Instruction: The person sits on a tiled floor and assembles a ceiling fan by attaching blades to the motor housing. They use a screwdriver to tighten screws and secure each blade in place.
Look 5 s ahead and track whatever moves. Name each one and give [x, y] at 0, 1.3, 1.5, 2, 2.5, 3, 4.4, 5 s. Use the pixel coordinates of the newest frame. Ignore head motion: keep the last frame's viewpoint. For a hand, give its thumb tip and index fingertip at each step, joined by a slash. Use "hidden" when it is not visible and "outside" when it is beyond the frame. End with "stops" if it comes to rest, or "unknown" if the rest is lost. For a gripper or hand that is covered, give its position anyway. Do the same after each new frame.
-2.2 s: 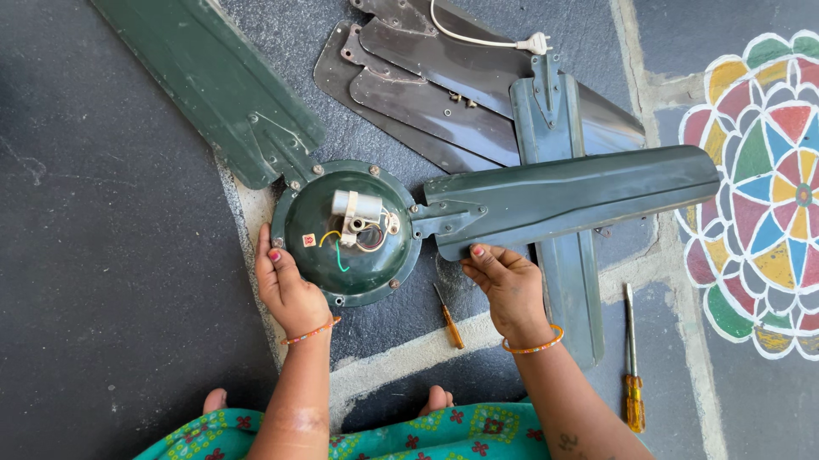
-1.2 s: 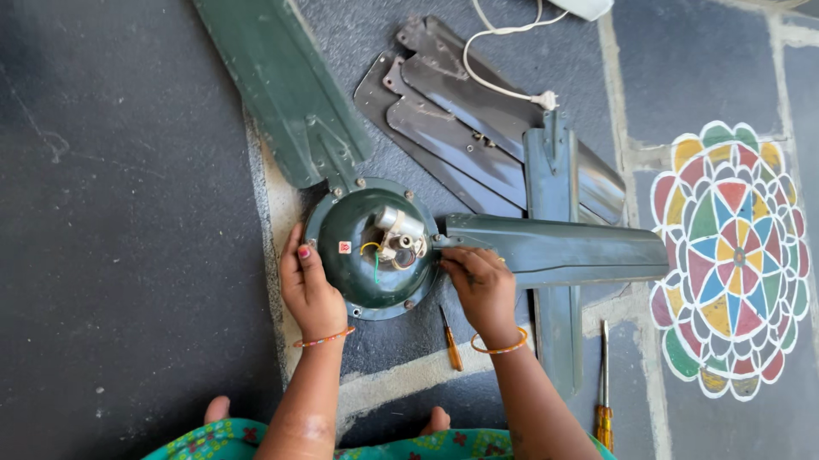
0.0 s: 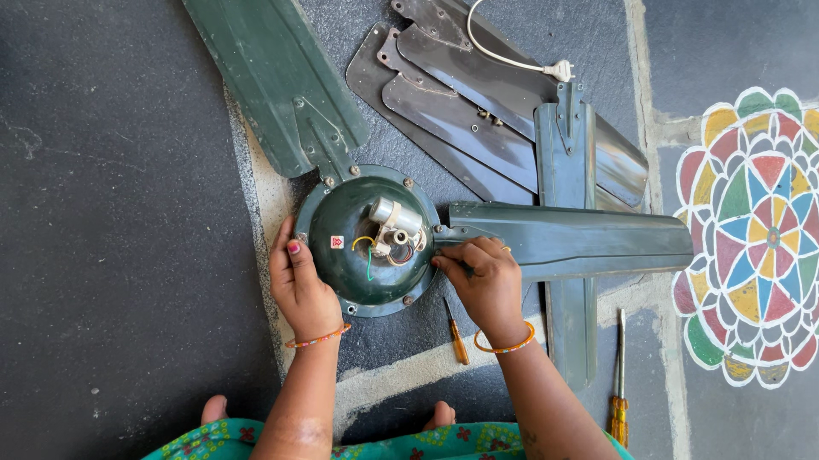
green ceiling fan with two blades: [367, 239] [367, 240] [368, 239] [369, 239] [375, 241] [398, 241] [398, 241] [383, 223]
large yellow-handled screwdriver: [619, 386] [619, 386] [619, 386] [619, 386] [619, 386] [619, 386] [743, 383] [676, 301]
left hand: [292, 244]/[291, 219] [291, 243]/[290, 218] [291, 244]/[290, 219] [293, 240]/[292, 216] [288, 241]/[286, 216] [252, 253]/[250, 238] [328, 340]/[266, 302] [445, 218]/[363, 151]
right hand: [436, 261]/[445, 254] [440, 262]/[449, 257] [441, 263]/[441, 248] [444, 261]/[446, 251] [448, 265]/[453, 262] [654, 304]/[698, 262] [780, 391]/[804, 361] [679, 299]/[709, 260]

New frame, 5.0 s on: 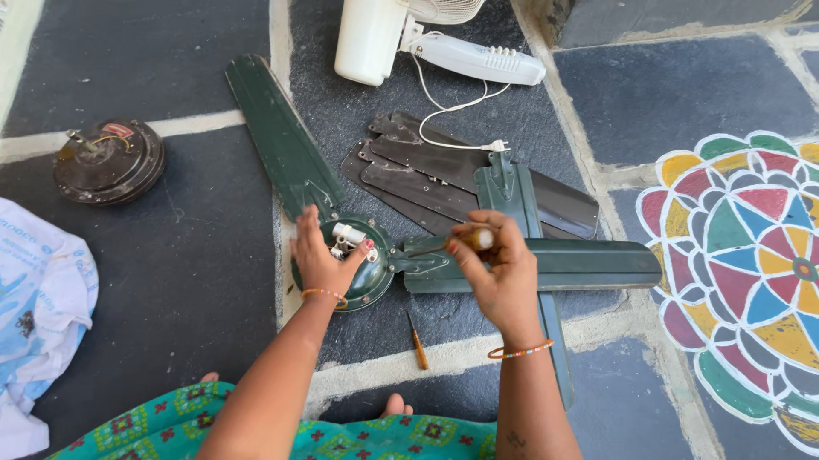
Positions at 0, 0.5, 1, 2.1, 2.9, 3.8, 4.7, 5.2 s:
large yellow-handled screwdriver: [450, 244] [425, 253] [408, 254] [398, 256] [397, 256] [375, 254] stops
left hand: [370, 244]/[313, 208] [365, 244]/[327, 224] [363, 241]/[319, 227] stops
right hand: [456, 244]/[471, 217] [425, 251]/[443, 234] [408, 251]/[429, 236] [399, 256]/[421, 237] [397, 256]/[418, 235] [391, 249]/[400, 219] [400, 242]/[408, 228] [391, 246]/[401, 226]

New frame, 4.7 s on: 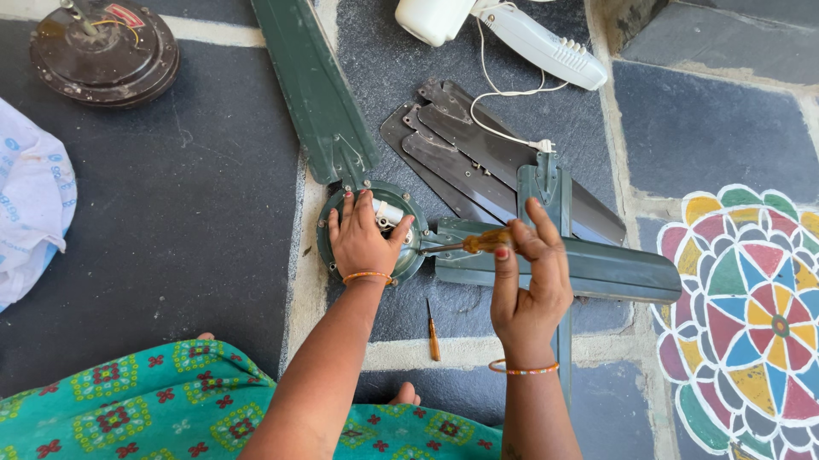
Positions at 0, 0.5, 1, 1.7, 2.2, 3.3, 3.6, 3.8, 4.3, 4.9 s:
right hand: [500, 241]/[515, 228] [490, 244]/[510, 226] [483, 242]/[502, 222] [484, 240]/[513, 233] [484, 240]/[511, 226] [472, 243]/[508, 227] [480, 244]/[511, 228] [476, 255]/[496, 224] [461, 248]/[493, 238] [497, 254]/[511, 214]

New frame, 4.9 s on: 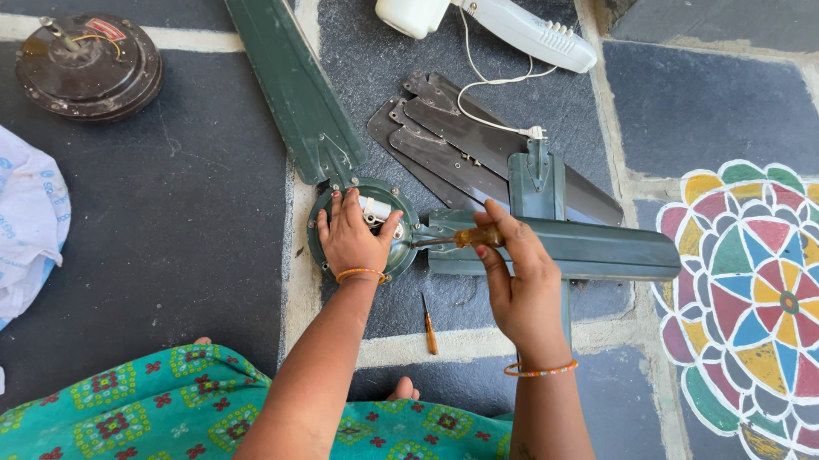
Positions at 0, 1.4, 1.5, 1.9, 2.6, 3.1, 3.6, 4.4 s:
right hand: [480, 243]/[489, 202] [488, 236]/[501, 197] [489, 240]/[495, 200] [477, 234]/[503, 212] [474, 245]/[493, 208] [459, 247]/[488, 211] stops

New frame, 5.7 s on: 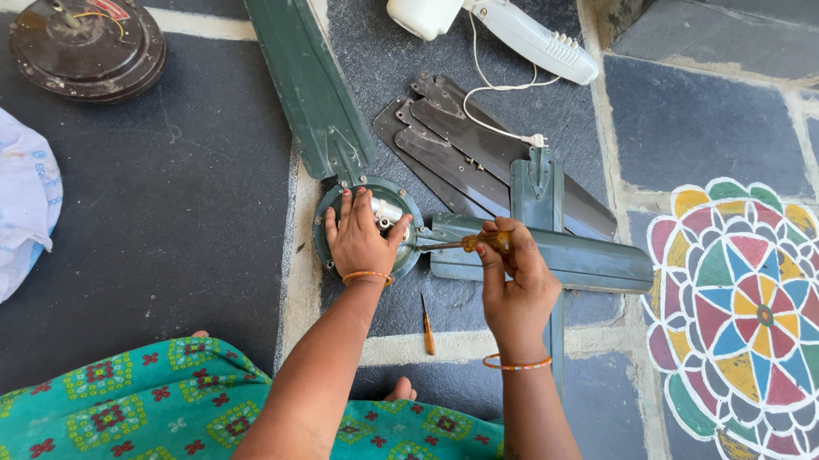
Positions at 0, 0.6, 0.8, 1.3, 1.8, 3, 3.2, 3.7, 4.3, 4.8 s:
large yellow-handled screwdriver: [463, 244] [476, 250] [477, 246] [473, 242] [469, 250] [464, 247] [462, 244] [470, 244] [503, 242] [541, 232]
right hand: [483, 242]/[499, 220] [494, 233]/[526, 241] [493, 236]/[527, 213] [493, 237]/[517, 218] [474, 235]/[505, 245] [474, 249]/[483, 229] [476, 247]/[490, 225] [486, 241]/[506, 220] [522, 240]/[544, 216] [556, 235]/[582, 212]

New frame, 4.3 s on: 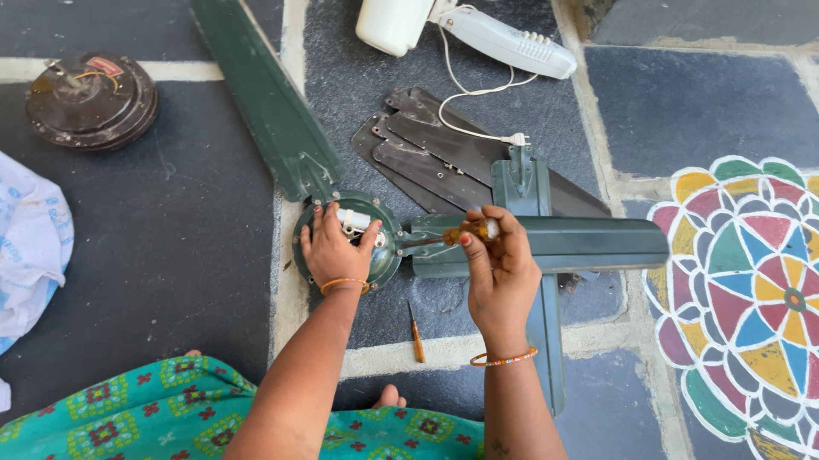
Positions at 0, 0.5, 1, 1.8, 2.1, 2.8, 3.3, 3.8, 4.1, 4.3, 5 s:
green ceiling fan with two blades: [348, 243] [347, 242] [352, 240] [360, 242] [357, 244] [362, 246] [355, 250] [346, 253] [354, 252] [362, 251] [397, 253]
large yellow-handled screwdriver: [448, 236] [483, 223] [485, 221] [482, 226] [475, 219] [488, 223] [520, 248] [480, 297] [451, 307] [451, 306] [479, 303]
left hand: [378, 223]/[332, 204] [372, 215]/[323, 204] [362, 218]/[327, 205] [378, 224]/[344, 208] [372, 220]/[337, 211] [379, 216]/[342, 211] [376, 244]/[344, 212] [294, 247]/[284, 241] [298, 249]/[303, 245] [306, 249]/[312, 244] [341, 258]/[334, 255]
right hand: [466, 233]/[485, 207] [498, 224]/[522, 199] [503, 224]/[523, 198] [506, 224]/[524, 204] [499, 221]/[517, 204] [506, 226]/[523, 207] [550, 227]/[561, 210] [448, 254]/[458, 249] [448, 246]/[445, 235] [458, 243]/[452, 235] [490, 243]/[494, 241]

